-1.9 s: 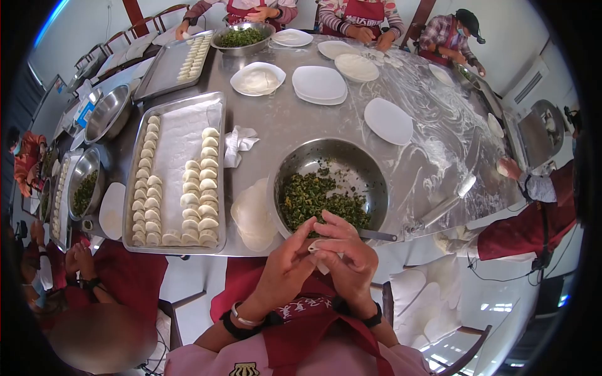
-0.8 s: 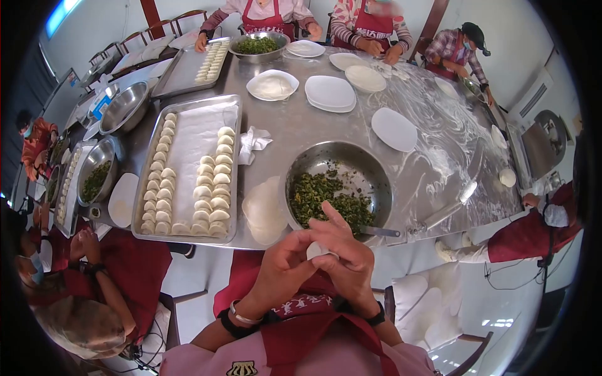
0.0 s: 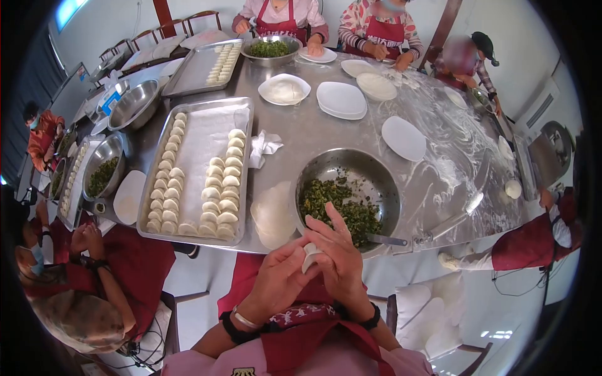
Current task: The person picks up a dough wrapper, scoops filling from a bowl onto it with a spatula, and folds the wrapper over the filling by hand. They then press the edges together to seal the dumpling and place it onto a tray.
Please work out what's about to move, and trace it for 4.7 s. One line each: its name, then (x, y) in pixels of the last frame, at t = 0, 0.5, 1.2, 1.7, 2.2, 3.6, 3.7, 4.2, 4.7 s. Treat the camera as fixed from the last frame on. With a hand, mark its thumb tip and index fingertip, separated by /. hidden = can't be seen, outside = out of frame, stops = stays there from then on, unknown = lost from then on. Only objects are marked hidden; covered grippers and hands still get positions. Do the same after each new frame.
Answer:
white crescent dumpling: (310, 256) (312, 240) (312, 250) (310, 255) (316, 240) hidden hidden (310, 244) (314, 239)
left hand: (296, 250)/(312, 233) (299, 240)/(316, 222) (299, 236)/(327, 234) (301, 235)/(326, 240) (322, 255)/(322, 227) (322, 262)/(329, 244) (320, 262)/(324, 242) (319, 257)/(325, 233) (308, 241)/(326, 230)
right hand: (308, 259)/(309, 230) (316, 246)/(324, 229) (318, 253)/(320, 241) (315, 261)/(315, 253) (320, 244)/(323, 236) (314, 258)/(317, 245) (312, 257)/(315, 241) (311, 254)/(312, 232) (309, 256)/(312, 228)

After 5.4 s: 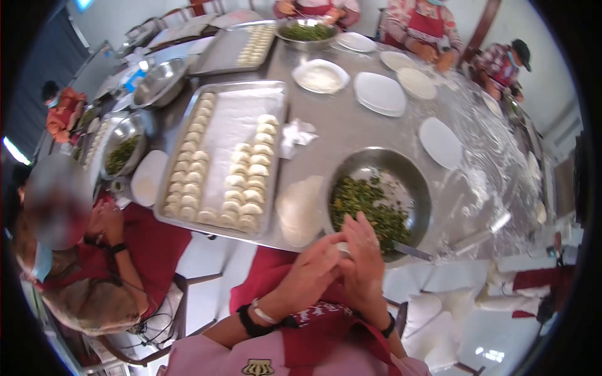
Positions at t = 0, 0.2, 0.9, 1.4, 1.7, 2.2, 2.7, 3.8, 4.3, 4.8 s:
white crescent dumpling: (342, 248) (309, 242) hidden hidden hidden hidden (213, 205) stops
round white dough wrapper: hidden hidden hidden hidden hidden hidden hidden (309, 230) (314, 220) (334, 243)
left hand: (342, 254)/(348, 237) (311, 247)/(321, 229) (210, 204)/(216, 193) (214, 206)/(222, 197) (213, 205)/(223, 197) (208, 207)/(222, 198) (254, 211)/(261, 198) (299, 213)/(301, 209) (306, 216)/(301, 210) (330, 246)/(335, 227)
right hand: (335, 256)/(344, 229) (348, 262)/(351, 241) (361, 275)/(360, 265) (361, 274)/(359, 265) (359, 274)/(358, 265) (359, 276)/(356, 267) (411, 357)/(379, 329) outside/(361, 366) (415, 268)/(432, 253) (411, 236)/(411, 232)

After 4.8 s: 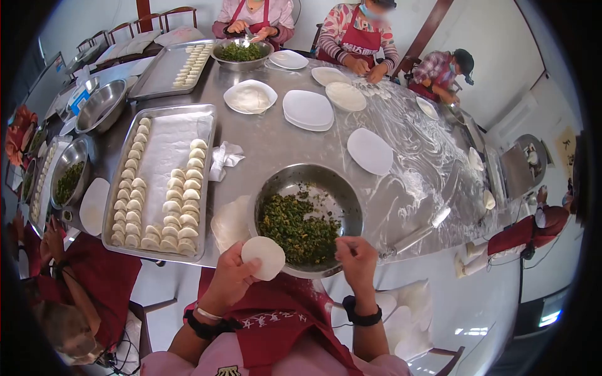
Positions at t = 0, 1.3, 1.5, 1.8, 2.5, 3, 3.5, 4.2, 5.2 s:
round white dough wrapper: (263, 258) (260, 248) (256, 239) (272, 229) (281, 226) (277, 236) (263, 233) (274, 228) (284, 245)
flat metal spatula: (348, 250) (322, 220) (321, 219) (330, 220) (317, 237) (329, 233) (325, 217) (330, 223) (318, 242)
left hand: (260, 261)/(263, 243) (251, 241)/(261, 234) (248, 235)/(256, 224) (259, 219)/(273, 209) (261, 211)/(284, 209) (258, 222)/(280, 219) (244, 220)/(263, 214) (256, 214)/(276, 210) (266, 228)/(290, 227)
right hand: (341, 243)/(341, 239) (335, 215)/(331, 215) (336, 216)/(331, 215) (349, 217)/(343, 215) (336, 247)/(333, 240) (346, 230)/(339, 228) (332, 212)/(328, 212) (348, 220)/(340, 217) (342, 235)/(333, 233)

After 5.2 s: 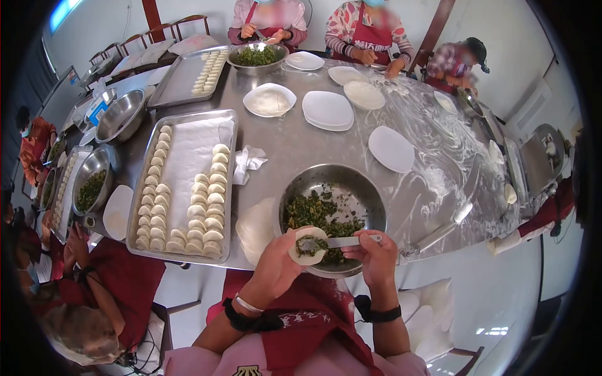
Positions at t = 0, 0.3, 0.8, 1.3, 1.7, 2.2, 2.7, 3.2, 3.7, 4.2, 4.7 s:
round white dough wrapper: (308, 245) (312, 250) (314, 253) (312, 246) (325, 253) (328, 257) (329, 241) (329, 242) (332, 250) (330, 253) (331, 255)
flat metal spatula: (341, 242) (346, 244) (346, 249) (346, 271) hidden hidden hidden hidden (365, 271) (365, 271) hidden
left hand: (290, 229)/(314, 227) (296, 233)/(319, 233) (298, 235)/(322, 238) (295, 229)/(319, 231) (311, 239)/(333, 236) (335, 269)/(338, 244) (324, 245)/(329, 226) (324, 250)/(326, 231) (331, 257)/(333, 237) (328, 259)/(331, 241) (328, 261)/(332, 242)
right hand: (365, 234)/(357, 233) (370, 236)/(362, 234) (367, 239)/(359, 239) (350, 272)/(350, 264) (333, 276)/(337, 261) (335, 261)/(341, 251) (341, 251)/(353, 227) (335, 253)/(342, 240) (342, 255)/(350, 242) (335, 258)/(343, 246) (337, 259)/(343, 249)

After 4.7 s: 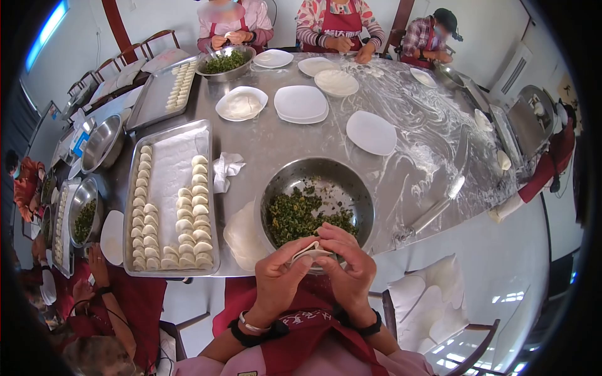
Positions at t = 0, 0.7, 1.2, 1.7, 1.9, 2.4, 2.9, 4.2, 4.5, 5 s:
round white dough wrapper: (311, 252) (309, 261) (306, 264) (303, 251) (303, 255) (303, 257) (300, 262) (305, 266) (311, 271) (306, 264)
left hand: (309, 259)/(311, 238) (306, 264)/(311, 241) (304, 267)/(310, 235) (306, 261)/(308, 239) (310, 263)/(307, 234) (308, 265)/(309, 237) (305, 269)/(309, 239) stops
right hand: (317, 256)/(321, 245) (313, 266)/(315, 254) (310, 269)/(311, 253) (310, 260)/(314, 246) (311, 259)/(316, 249) (307, 262)/(310, 243) (308, 265)/(309, 254) (302, 267)/(304, 255) (299, 274)/(298, 255) (295, 269)/(296, 256)

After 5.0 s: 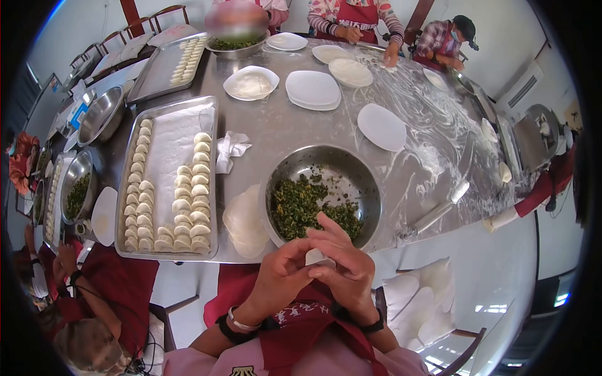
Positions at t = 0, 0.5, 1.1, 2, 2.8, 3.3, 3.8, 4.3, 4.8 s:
round white dough wrapper: (318, 258) (315, 253) (317, 252) (317, 254) (308, 272) (316, 251) (318, 258) (318, 265) (322, 279)
left hand: (318, 267)/(322, 242) (319, 263)/(319, 234) (305, 253)/(321, 229) (300, 249)/(322, 231) (300, 249)/(328, 248) (316, 262)/(321, 234) (317, 265)/(322, 239) (319, 268)/(328, 252) (320, 271)/(328, 262)
right hand: (307, 264)/(310, 249) (311, 258)/(311, 233) (312, 253)/(317, 223) (320, 261)/(324, 240) (312, 278)/(313, 267) (319, 254)/(323, 246) (319, 256)/(322, 248) (317, 261)/(321, 256) (315, 265)/(318, 259)

